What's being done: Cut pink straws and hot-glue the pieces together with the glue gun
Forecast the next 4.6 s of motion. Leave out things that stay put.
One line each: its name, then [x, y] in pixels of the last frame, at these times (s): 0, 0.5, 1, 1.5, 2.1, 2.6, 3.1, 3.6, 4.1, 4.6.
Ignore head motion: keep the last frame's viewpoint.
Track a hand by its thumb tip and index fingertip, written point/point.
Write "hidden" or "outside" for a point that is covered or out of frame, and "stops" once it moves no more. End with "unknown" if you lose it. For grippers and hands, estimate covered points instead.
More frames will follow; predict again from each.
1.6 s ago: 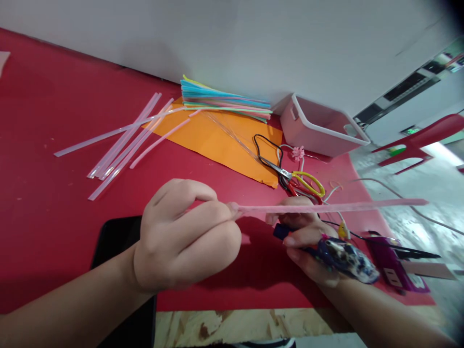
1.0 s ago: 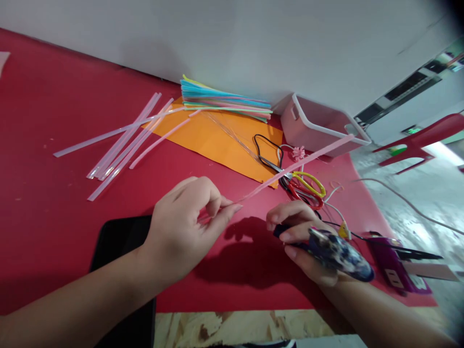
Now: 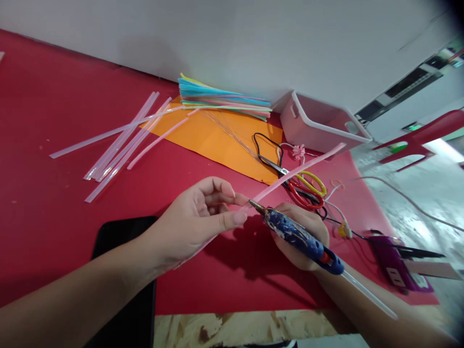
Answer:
long pink straw: [252, 202] [254, 201] [252, 202] [253, 200] [252, 202] [251, 202] [213, 190] [241, 205] [232, 241] [211, 236]
blue hot glue gun: [300, 238] [304, 235] [307, 234] [301, 238] [303, 233] [305, 232] [279, 227] [267, 234] stops
left hand: [252, 215]/[230, 202] [250, 215]/[231, 201] [249, 214]/[232, 200] [248, 214]/[233, 199] [248, 214]/[232, 198] [247, 213]/[232, 199] [220, 188]/[213, 179] [255, 209]/[238, 195] [251, 236]/[240, 210] [251, 191]/[236, 193]
right hand: [272, 234]/[272, 233] [273, 230]/[273, 233] [275, 227]/[275, 230] [272, 233]/[272, 233] [276, 227]/[274, 230] [277, 225]/[275, 226] [276, 233]/[272, 227] [311, 188]/[295, 175] [284, 159]/[288, 171] [254, 171]/[254, 177]

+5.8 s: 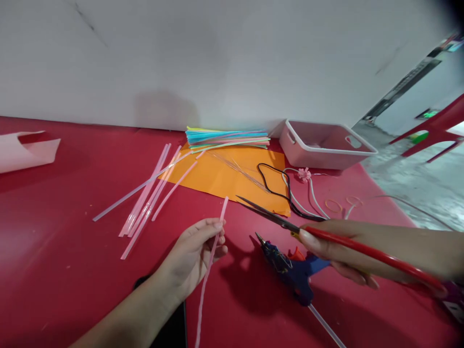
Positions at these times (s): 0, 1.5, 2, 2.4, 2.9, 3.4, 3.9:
long pink straw: [208, 270] [207, 276] [206, 277] [200, 278] [203, 280] [212, 287] [206, 286]
blue hot glue gun: [289, 271] [289, 271] [289, 271] [289, 271] [289, 271] [289, 271] [293, 257]
scissors with red and yellow handles: [308, 235] [283, 245] [282, 242] [290, 223] [284, 193] [287, 195] [287, 196]
left hand: [222, 224]/[220, 225] [226, 228]/[223, 226] [225, 226]/[225, 223] [222, 225]/[222, 219] [222, 225]/[220, 222] [229, 239]/[227, 224] [228, 228]/[226, 220]
right hand: [296, 243]/[323, 262] [265, 261]/[312, 273] [268, 259]/[307, 271] [273, 229]/[306, 245] [275, 205]/[296, 203] [305, 207]/[296, 193] [302, 258]/[288, 247]

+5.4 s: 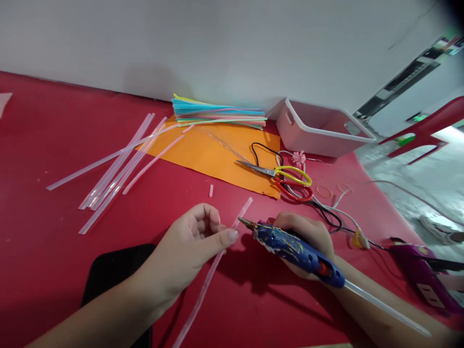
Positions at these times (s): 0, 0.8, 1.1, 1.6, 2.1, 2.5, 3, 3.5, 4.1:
long pink straw: [212, 268] [213, 275] [213, 276] [211, 278] [210, 279] [209, 279] [208, 279] [207, 277] [209, 273]
left hand: [238, 229]/[220, 226] [243, 234]/[225, 226] [245, 237]/[227, 227] [244, 236]/[225, 225] [242, 234]/[226, 222] stops
right hand: [274, 243]/[274, 239] [273, 244]/[275, 241] [274, 245]/[275, 240] [274, 245]/[275, 238] [275, 245]/[275, 236] [276, 243]/[278, 234] [277, 237]/[279, 230] [278, 242]/[277, 240] [275, 245]/[277, 235]

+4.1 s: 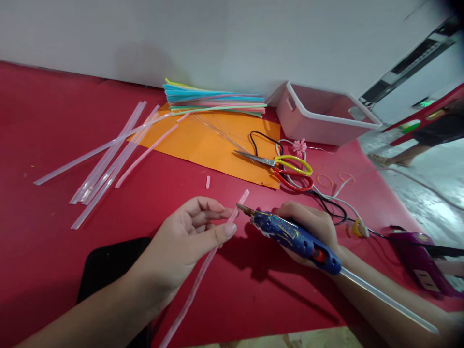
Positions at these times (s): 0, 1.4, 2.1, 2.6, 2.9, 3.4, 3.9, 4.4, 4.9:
long pink straw: [204, 266] [201, 269] [200, 270] [200, 271] [201, 270] [199, 271] [196, 271] stops
blue hot glue gun: [293, 239] [301, 229] [296, 231] [302, 244] [293, 246] [293, 242] [293, 239] [294, 236] [294, 233]
right hand: [273, 236]/[275, 225] [278, 223]/[280, 219] [276, 227]/[277, 221] [276, 229]/[280, 230] [272, 237]/[272, 231] [272, 234]/[274, 228] [273, 233]/[275, 225] [273, 231]/[274, 223] [275, 229]/[276, 222]

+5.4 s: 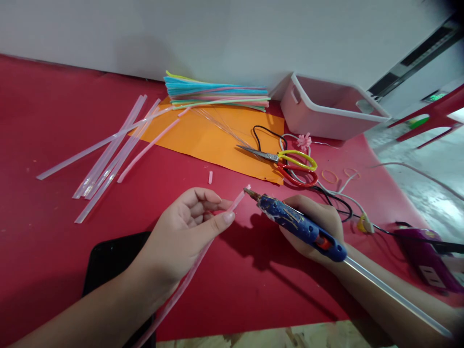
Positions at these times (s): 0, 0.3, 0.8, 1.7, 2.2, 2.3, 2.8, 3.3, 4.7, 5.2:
blue hot glue gun: [299, 225] [300, 224] [319, 235] [304, 243] [306, 239] [306, 238] [303, 243] [293, 246] [298, 244] [299, 240]
left hand: [234, 212]/[218, 204] [234, 214]/[218, 205] [239, 217]/[224, 208] [236, 217]/[221, 213] [237, 216]/[219, 215] [235, 217]/[217, 214] [236, 217]/[215, 213] [236, 220]/[215, 215] [235, 219]/[211, 215] [233, 217]/[211, 212]
right hand: [279, 220]/[282, 216] [280, 220]/[281, 215] [284, 221]/[290, 220] [281, 227]/[282, 226] [281, 226]/[284, 223] [281, 225]/[284, 223] [280, 226]/[281, 228] [276, 228]/[273, 227] [278, 225]/[277, 225] [278, 225]/[277, 222]

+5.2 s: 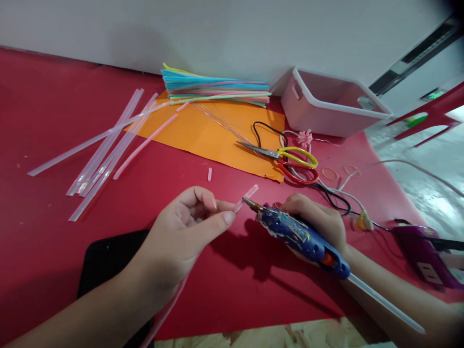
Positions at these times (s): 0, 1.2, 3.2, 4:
long pink straw: [192, 264] [193, 265] [201, 263] [204, 264]
blue hot glue gun: [299, 238] [302, 234] [323, 245] [306, 246]
left hand: [233, 215]/[210, 210] [233, 216]/[210, 212] [243, 215]/[223, 206] [247, 220]/[225, 212]
right hand: [278, 223]/[278, 220] [279, 221]/[280, 218] [289, 224]/[290, 224] [283, 226]/[282, 227]

